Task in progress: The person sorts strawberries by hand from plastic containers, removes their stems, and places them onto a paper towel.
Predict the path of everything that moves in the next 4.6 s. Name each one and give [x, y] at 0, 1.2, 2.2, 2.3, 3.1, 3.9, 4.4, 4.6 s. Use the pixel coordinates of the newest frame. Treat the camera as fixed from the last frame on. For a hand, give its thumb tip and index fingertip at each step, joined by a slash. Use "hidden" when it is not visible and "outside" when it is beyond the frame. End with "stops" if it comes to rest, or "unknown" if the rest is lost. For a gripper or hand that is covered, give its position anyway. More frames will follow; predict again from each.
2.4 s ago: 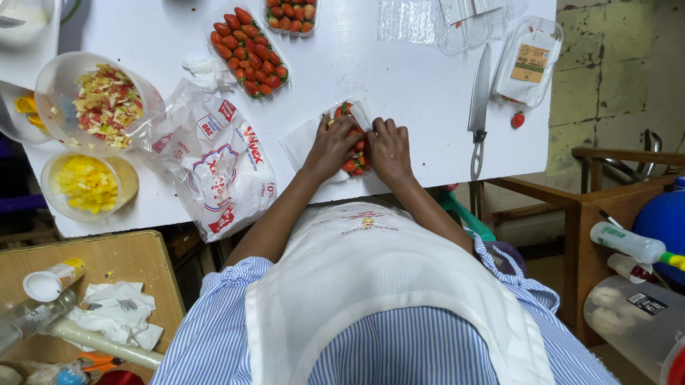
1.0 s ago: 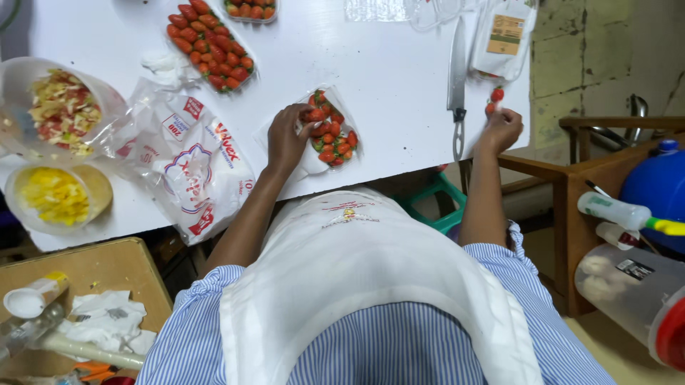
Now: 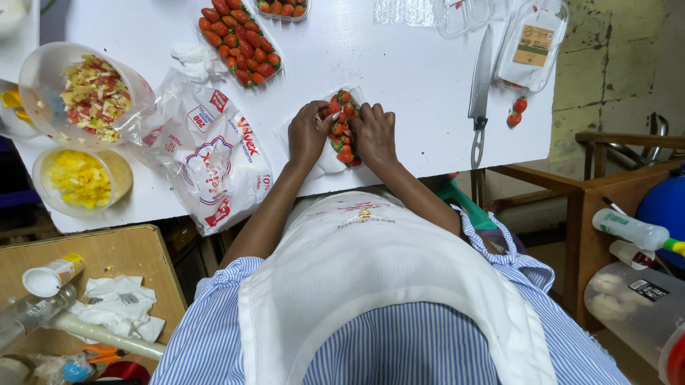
clear plastic strawberry punnet: [342, 128] [347, 127] [345, 130] [345, 129] [339, 122] [339, 104] [340, 104] [337, 99]
white paper napkin: [324, 158] [324, 158] [324, 146] [318, 143] [333, 130] [349, 114] [347, 107] [339, 93]
greenish strawberry: hidden [508, 118] [508, 134] stops
left hand: [337, 116]/[328, 106] [343, 162]/[345, 149] [315, 127]/[307, 103] [309, 132]/[292, 111] [350, 149]/[359, 101] [357, 125]/[363, 85] [366, 118]/[362, 89] [371, 138]/[376, 100]
right hand: [350, 126]/[354, 126] [508, 115]/[513, 109] [358, 134]/[357, 106] [355, 137]/[352, 109] [366, 136]/[361, 117] [375, 111]/[374, 80] [474, 5]/outside outside

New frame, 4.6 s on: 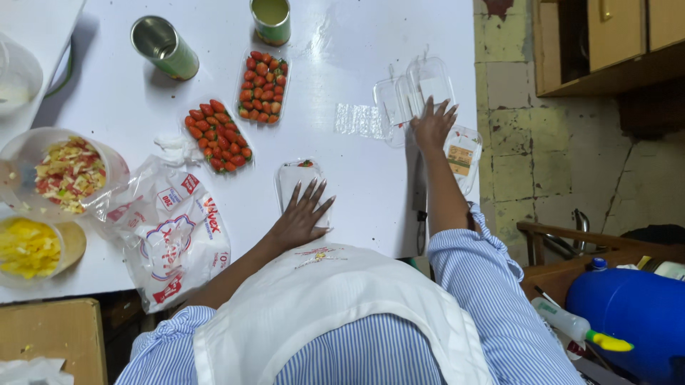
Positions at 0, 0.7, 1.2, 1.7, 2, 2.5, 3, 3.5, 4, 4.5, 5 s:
clear plastic strawberry punnet: [302, 194] [297, 187] [295, 193] [295, 193] [295, 193] [297, 192] [296, 193] [300, 193] [346, 192] [465, 162] [463, 167]
white paper napkin: [302, 194] [296, 189] [297, 197] [297, 197] [297, 197] [297, 195] [298, 195] [300, 195] [346, 194] [464, 163] [462, 170]
clear lid with brown label: [413, 94] [434, 97] [361, 118] [262, 195] [276, 193] [299, 195] [296, 193] [300, 193] [347, 192] [467, 162] [467, 165]
clear lid with brown label: [432, 88] [439, 79] [393, 114] [418, 117] [401, 131] stops
clear plastic strawberry punnet: [217, 136] [217, 136] [217, 136] [217, 136] [217, 136] [217, 136] [217, 136] [217, 136] [217, 136] [216, 137] [289, 184]
batch of red strawberries: [217, 136] [217, 136] [217, 136] [217, 136] [217, 136] [217, 136] [217, 136] [217, 136] [217, 136] [216, 137] [288, 182]
left hand: [330, 227]/[335, 197] [320, 217]/[312, 182] [363, 170]/[333, 111] [249, 187]/[248, 194] [256, 187]/[253, 179] [287, 187]/[268, 170] [298, 188]/[291, 162] [283, 189]/[276, 178] [295, 183]/[305, 177] [218, 170]/[217, 176] [277, 215]/[270, 220]
right hand: [416, 118]/[432, 97] [454, 112]/[461, 88] [425, 142]/[422, 127] [441, 134]/[447, 123] [335, 169]/[334, 155] [318, 197]/[320, 170] [307, 187]/[302, 163] [321, 194]/[324, 194] [365, 195]/[370, 183] [487, 170]/[489, 174] [327, 191]/[298, 193]

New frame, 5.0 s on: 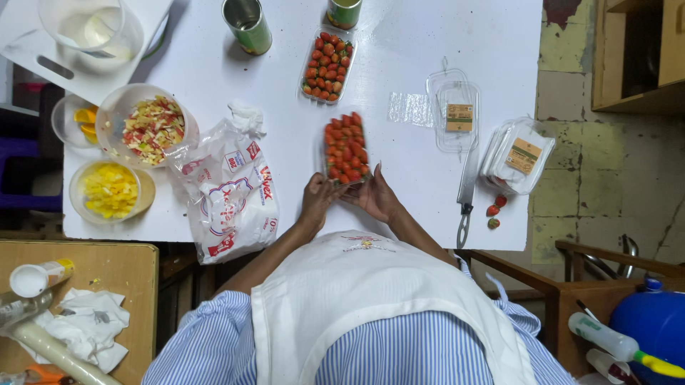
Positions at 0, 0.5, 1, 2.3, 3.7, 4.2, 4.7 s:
clear plastic strawberry punnet: [346, 151] [362, 137] [405, 129] [452, 146] [460, 96] [368, 139] [292, 182]
batch of red strawberries: [346, 149] [360, 138] [354, 140] stops
small bubble wrap pad: hidden hidden hidden hidden [445, 84] [457, 70] [457, 70]
left hand: [333, 178]/[326, 182] [354, 199]/[337, 149] [360, 183]/[349, 144] [414, 118]/[417, 113] [249, 178]/[255, 174] [242, 203]/[237, 201] [236, 211]/[227, 193]
right hand: [384, 159]/[353, 161] [353, 154]/[376, 133] [426, 147]/[424, 130] [474, 167]/[452, 146] [460, 99]/[490, 70] [392, 147]/[379, 130] [316, 173]/[300, 171]

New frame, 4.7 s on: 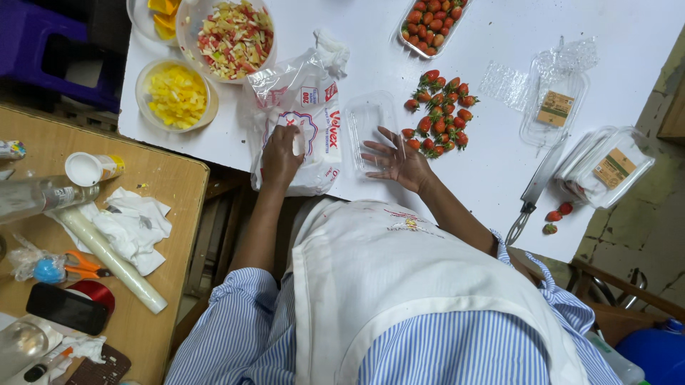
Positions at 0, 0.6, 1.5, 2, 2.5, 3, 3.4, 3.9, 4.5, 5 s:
clear plastic strawberry punnet: [370, 136] [372, 140] [489, 179] [471, 144] [514, 137] [503, 153] [478, 147] [469, 153] [391, 122] [379, 122]
white paper napkin: hidden hidden [425, 107] [420, 107] [483, 148] [515, 172] [489, 142] [478, 149] [387, 119] [378, 119]
left hand: [300, 152]/[297, 131] [300, 151]/[299, 147] [388, 115]/[377, 114] [397, 111]/[393, 99] [465, 122]/[459, 121] [500, 217]/[530, 141] [456, 130]/[470, 86] [471, 153]/[467, 129] [356, 121]/[350, 109] [363, 127]/[370, 106]
right hand: [399, 133]/[379, 126] [409, 140]/[387, 135] [500, 200]/[507, 188] [468, 171]/[465, 171] [515, 172]/[503, 149] [529, 160]/[540, 160] [504, 164]/[521, 157] [481, 171]/[491, 166] [441, 148]/[453, 133] [413, 132]/[438, 107]

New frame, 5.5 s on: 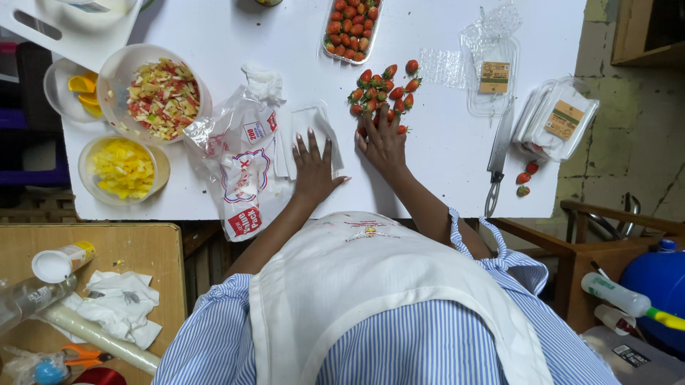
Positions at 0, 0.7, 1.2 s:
clear plastic strawberry punnet: [311, 139] [328, 127] [323, 122]
white paper napkin: [306, 140] [323, 127] [319, 113]
red strawberry: hidden [401, 109] [325, 122]
left hand: [351, 176]/[328, 140] [356, 165]/[344, 125] [334, 161]/[312, 117]
right hand: [355, 134]/[365, 112] [387, 117]/[386, 108] [317, 128]/[318, 109]

